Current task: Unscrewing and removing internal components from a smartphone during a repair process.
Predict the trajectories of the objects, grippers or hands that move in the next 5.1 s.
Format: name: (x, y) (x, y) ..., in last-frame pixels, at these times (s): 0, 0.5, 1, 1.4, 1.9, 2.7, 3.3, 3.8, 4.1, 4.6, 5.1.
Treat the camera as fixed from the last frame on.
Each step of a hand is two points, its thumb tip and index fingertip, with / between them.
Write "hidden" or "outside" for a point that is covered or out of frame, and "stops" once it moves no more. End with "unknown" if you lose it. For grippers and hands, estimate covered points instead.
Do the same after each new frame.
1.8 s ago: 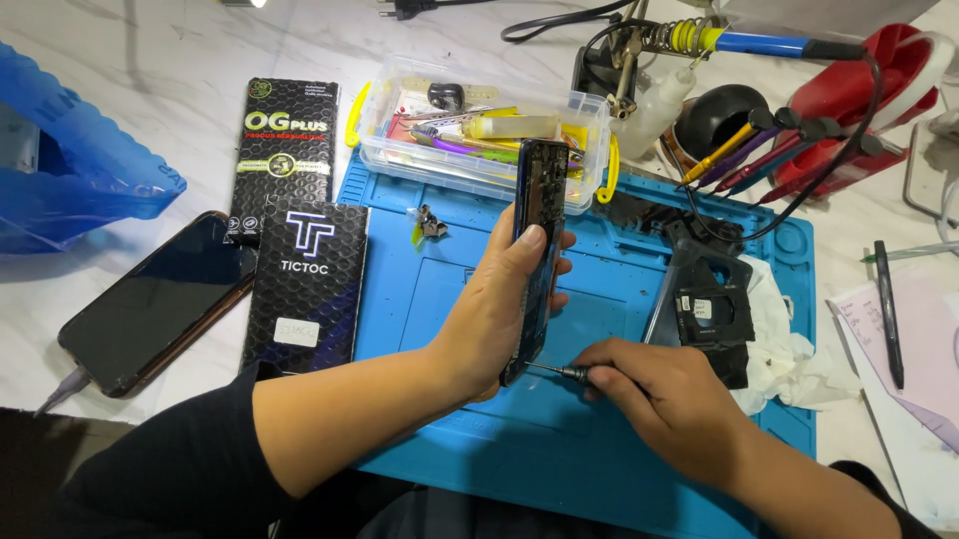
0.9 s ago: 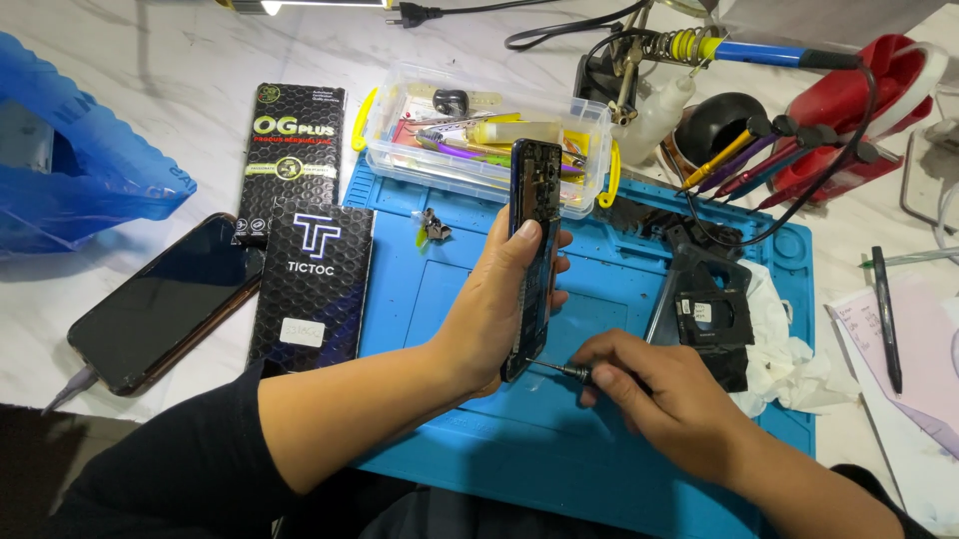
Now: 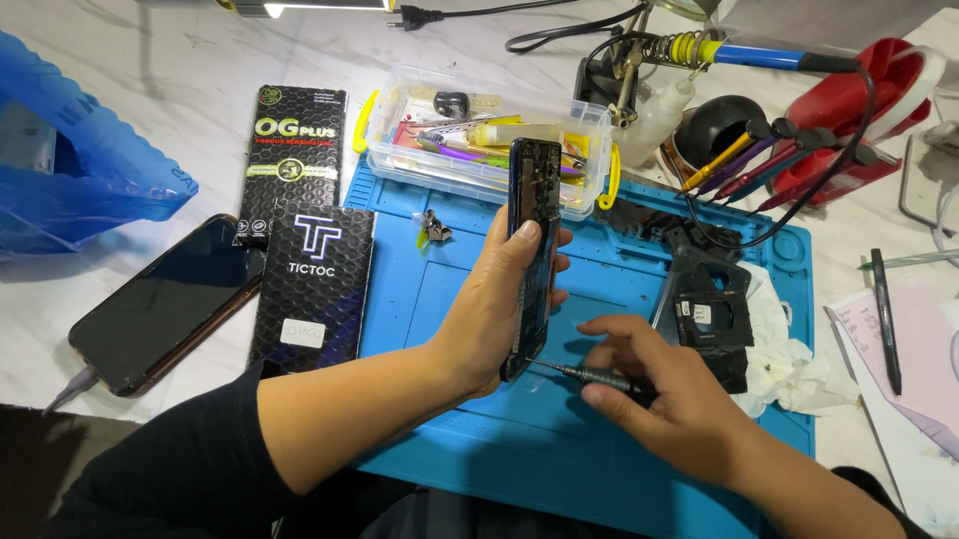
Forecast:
opened smartphone with exposed internals: (533, 259) (531, 258) (520, 247) (557, 281) (552, 280) (551, 280) (524, 252) (525, 252) (526, 252) (527, 253) (541, 262)
precision screwdriver with ribbed metal grip: (598, 379) (597, 376) (627, 346) (629, 326) (631, 331) (631, 330) (601, 373) stops
left hand: (531, 227)/(557, 210) (528, 226)/(558, 211) (508, 209)/(544, 199) (559, 255)/(589, 230) (550, 247)/(584, 235) (546, 246)/(582, 233) (502, 207)/(563, 223) (504, 209)/(560, 219) (507, 211)/(557, 222) (510, 212)/(554, 225) (526, 228)/(563, 212)
right hand: (586, 386)/(578, 329) (587, 386)/(577, 358) (620, 355)/(609, 329) (613, 334)/(609, 308) (617, 340)/(610, 313) (617, 340)/(612, 312) (601, 384)/(596, 374) (597, 383)/(589, 362) (595, 385)/(587, 361) (593, 386)/(583, 366) (615, 382)/(593, 355)

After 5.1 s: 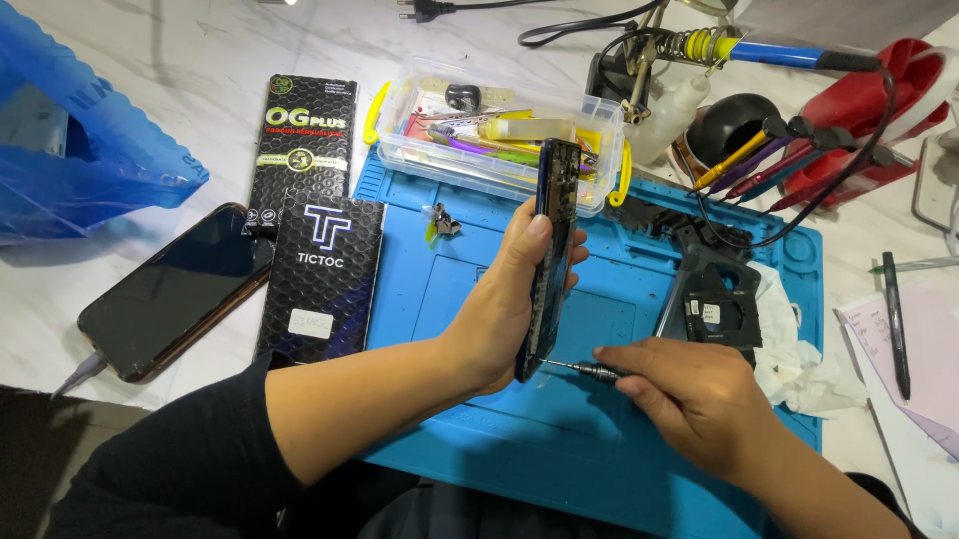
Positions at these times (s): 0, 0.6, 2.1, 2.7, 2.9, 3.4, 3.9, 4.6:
opened smartphone with exposed internals: (553, 259) (548, 255) (565, 280) (547, 266) (538, 256) (534, 251) (532, 252) (538, 239)
precision screwdriver with ribbed metal grip: (604, 373) (618, 367) (631, 339) (640, 317) (641, 326) (599, 371) (591, 380) (623, 381)
left hand: (540, 224)/(576, 209) (544, 218)/(547, 177) (551, 230)/(611, 270) (525, 211)/(591, 249) (511, 204)/(577, 240) (505, 202)/(572, 238) (507, 204)/(561, 224) (483, 193)/(593, 195)
right hand: (624, 381)/(602, 353) (597, 399)/(608, 299) (615, 350)/(616, 313) (635, 332)/(639, 304) (644, 339)/(639, 310) (601, 386)/(593, 361) (594, 397)/(585, 371) (633, 400)/(629, 388)

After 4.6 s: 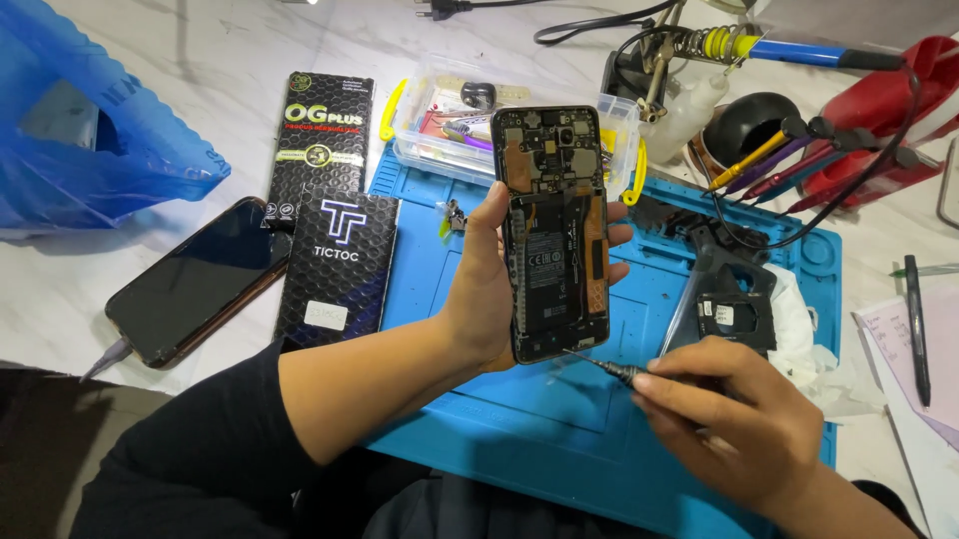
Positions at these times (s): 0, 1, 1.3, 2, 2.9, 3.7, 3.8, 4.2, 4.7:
opened smartphone with exposed internals: (551, 234) (559, 229) (555, 228) (556, 231) (585, 251) (582, 248) (581, 247) (573, 236) (574, 271)
precision screwdriver with ribbed metal grip: (634, 376) (659, 341) (641, 341) (641, 340) (636, 343) (648, 346) (648, 346) (656, 343) (713, 319)
left hand: (499, 187)/(607, 190) (501, 189)/(616, 195) (506, 193)/(602, 184) (514, 192)/(608, 202) (573, 252)/(602, 192) (567, 251)/(600, 191) (565, 246)/(601, 192) (555, 235)/(597, 190) (568, 216)/(622, 236)
right hand: (643, 394)/(639, 382) (665, 362)/(670, 339) (649, 363)/(650, 338) (647, 361)/(645, 336) (655, 336)/(645, 304) (632, 359)/(642, 301) (631, 359)/(643, 302) (637, 355)/(651, 303) (700, 333)/(733, 286)

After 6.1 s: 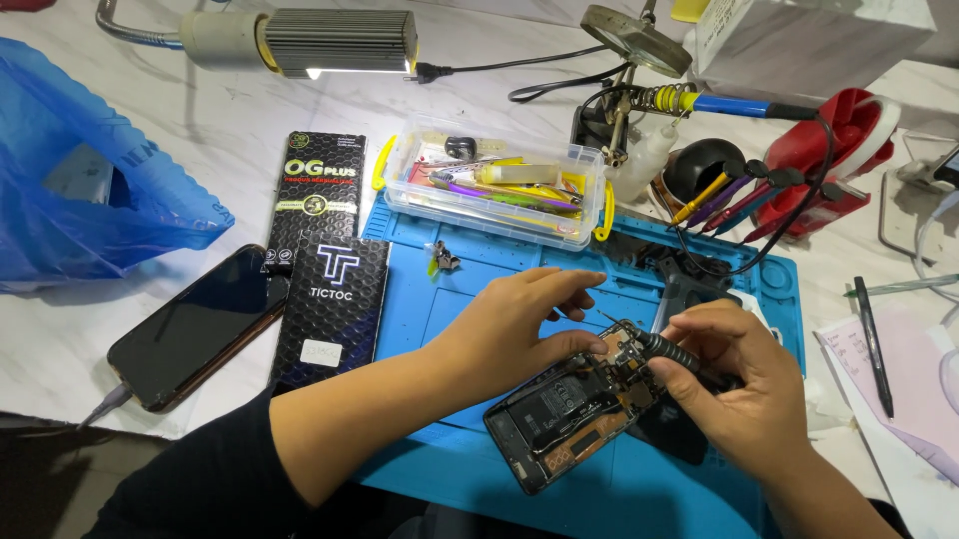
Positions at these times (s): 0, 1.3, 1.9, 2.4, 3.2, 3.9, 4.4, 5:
precision screwdriver with ribbed metal grip: (670, 352) (661, 356) (658, 356) (645, 336) (623, 313) stops
left hand: (600, 349)/(603, 280) (596, 324)/(581, 327) (594, 325)/(582, 326) (557, 288)/(571, 292) (573, 352)/(574, 350) (576, 368)/(577, 362) (612, 424)/(627, 355) (587, 384)/(599, 356)
right hand: (660, 362)/(676, 325) (649, 371)/(661, 327) (654, 367)/(645, 342) (639, 347)/(640, 326) (659, 333)/(643, 318) (657, 330)/(648, 313) (664, 326)/(660, 315) (656, 364)/(631, 350)

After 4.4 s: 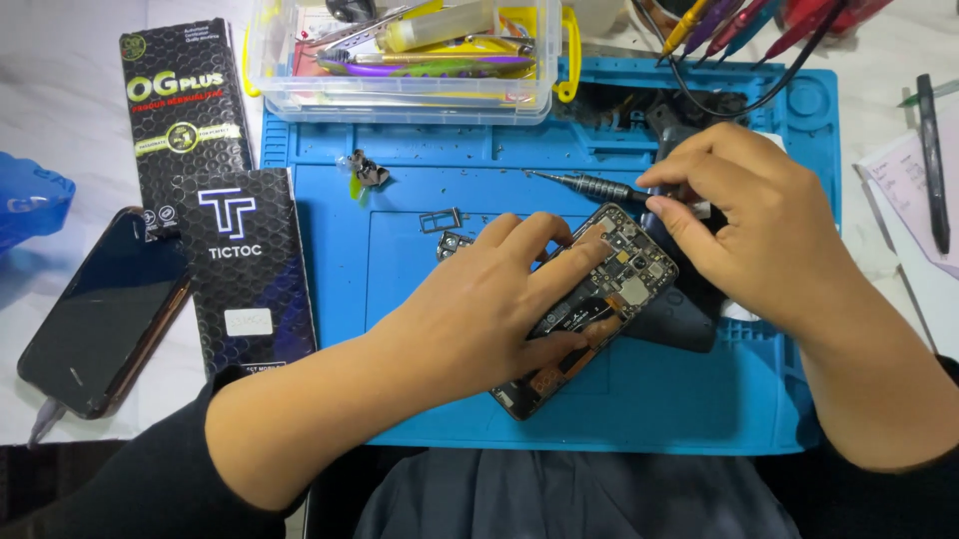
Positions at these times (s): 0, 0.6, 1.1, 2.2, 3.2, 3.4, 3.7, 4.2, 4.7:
left hand: (595, 335)/(605, 250) (561, 292)/(574, 254) (561, 281)/(571, 251) (563, 293)/(575, 232) (564, 291)/(581, 228) (570, 288)/(582, 234) (457, 209)/(550, 156) outside outside
right hand: (655, 198)/(647, 183) (647, 249)/(614, 237) (632, 256)/(617, 244) (627, 261)/(619, 211) (606, 298)/(595, 251) (608, 300)/(601, 263) (606, 306)/(583, 261) (617, 317)/(595, 283) (630, 326)/(605, 297)

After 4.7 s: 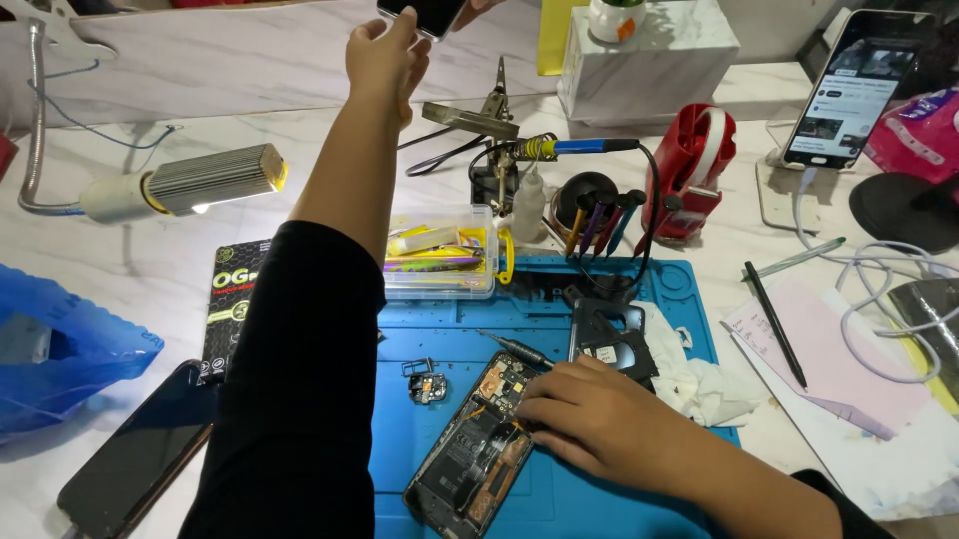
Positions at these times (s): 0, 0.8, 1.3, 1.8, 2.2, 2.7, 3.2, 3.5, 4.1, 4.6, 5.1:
silver smartphone with round camera module: (423, 13) (380, 18) (569, 360) (538, 400) (550, 365) (520, 372) (431, 372) (203, 386) (179, 392) outside (79, 361)
left hand: (405, 10)/(385, 22) (376, 17)/(361, 10) (463, 254)/(479, 269) (459, 308)/(508, 262) (485, 308)/(527, 290) (479, 287)/(514, 257) (386, 347)/(414, 353) (94, 370)/(207, 314) (52, 395)/(218, 322) outside (215, 388)/outside
right hand: (534, 437)/(517, 416) (535, 430)/(520, 414) (649, 392)/(566, 319) (558, 371)/(464, 379) (573, 311)/(478, 352) (549, 320)/(462, 347) (481, 327)/(435, 365) (541, 339)/(487, 358) (616, 291)/(570, 316) (615, 305)/(573, 333) (610, 314)/(572, 339)

